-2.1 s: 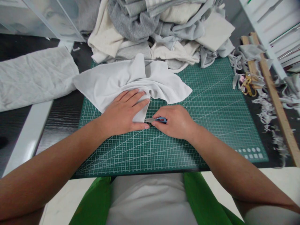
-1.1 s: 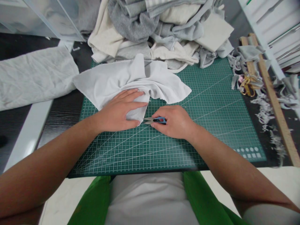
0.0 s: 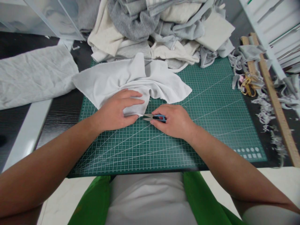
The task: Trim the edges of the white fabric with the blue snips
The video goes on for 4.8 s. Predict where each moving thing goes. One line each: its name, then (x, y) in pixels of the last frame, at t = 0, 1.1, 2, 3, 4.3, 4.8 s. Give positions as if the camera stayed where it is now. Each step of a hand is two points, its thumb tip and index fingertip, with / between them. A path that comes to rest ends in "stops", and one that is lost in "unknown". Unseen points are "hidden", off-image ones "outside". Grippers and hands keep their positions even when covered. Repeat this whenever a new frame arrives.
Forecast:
left hand: (138, 114)/(145, 104) (137, 113)/(135, 114) (139, 118)/(136, 119) (139, 120)/(136, 119) (140, 123)/(136, 119) (140, 123)/(135, 118)
right hand: (151, 120)/(151, 116) (151, 116)/(152, 112) (153, 120)/(153, 114) (151, 122)/(151, 118) (152, 123)/(153, 120) (150, 124)/(152, 123)

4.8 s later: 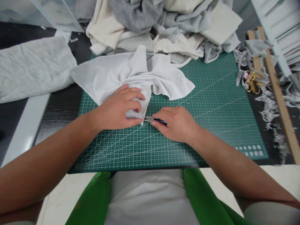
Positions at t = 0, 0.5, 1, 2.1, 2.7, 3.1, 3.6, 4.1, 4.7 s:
left hand: (141, 120)/(136, 115) (141, 119)/(144, 113) stops

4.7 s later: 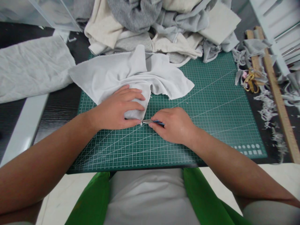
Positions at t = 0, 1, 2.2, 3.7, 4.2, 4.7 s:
blue thread snips: (154, 122) (154, 123) (155, 124) (149, 123) (148, 124) (148, 125)

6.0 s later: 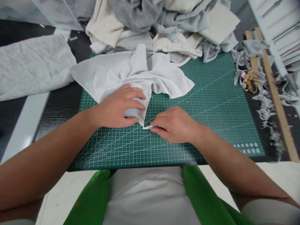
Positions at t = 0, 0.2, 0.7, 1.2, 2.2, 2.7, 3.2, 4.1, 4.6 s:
white fabric piece: (134, 76) (134, 77) (134, 77) (134, 81) (135, 83) (127, 92) (125, 113) (111, 119) (111, 117)
blue thread snips: (155, 127) (156, 128) (163, 126) (178, 114) (179, 113) (179, 114) (185, 108) (180, 101) (180, 94)
left hand: (138, 118)/(144, 111) (138, 118)/(144, 112) (138, 118)/(145, 112) (142, 117)/(147, 107) (76, 87)/(84, 82) unknown
right hand: (151, 129)/(153, 128) (153, 129)/(155, 130) (157, 131)/(158, 131) (172, 117)/(173, 118) (176, 115)/(175, 116) (175, 115)/(177, 118) (182, 109)/(183, 111) (179, 101)/(181, 103) (176, 96)/(176, 94)

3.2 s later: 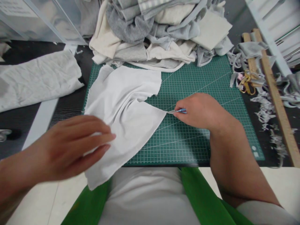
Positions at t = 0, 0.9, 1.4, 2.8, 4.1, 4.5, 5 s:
white fabric piece: (122, 116) (109, 122) (107, 120) (105, 118) stops
blue thread snips: (178, 111) (174, 104) (173, 98) (167, 101) stops
left hand: (105, 149)/(120, 146) (119, 125)/(119, 106) (148, 103)/(150, 98) (151, 102)/(155, 100) stops
right hand: (175, 112)/(177, 113) (172, 104)/(175, 106) (168, 99)/(169, 98) (163, 101)/(164, 103) stops

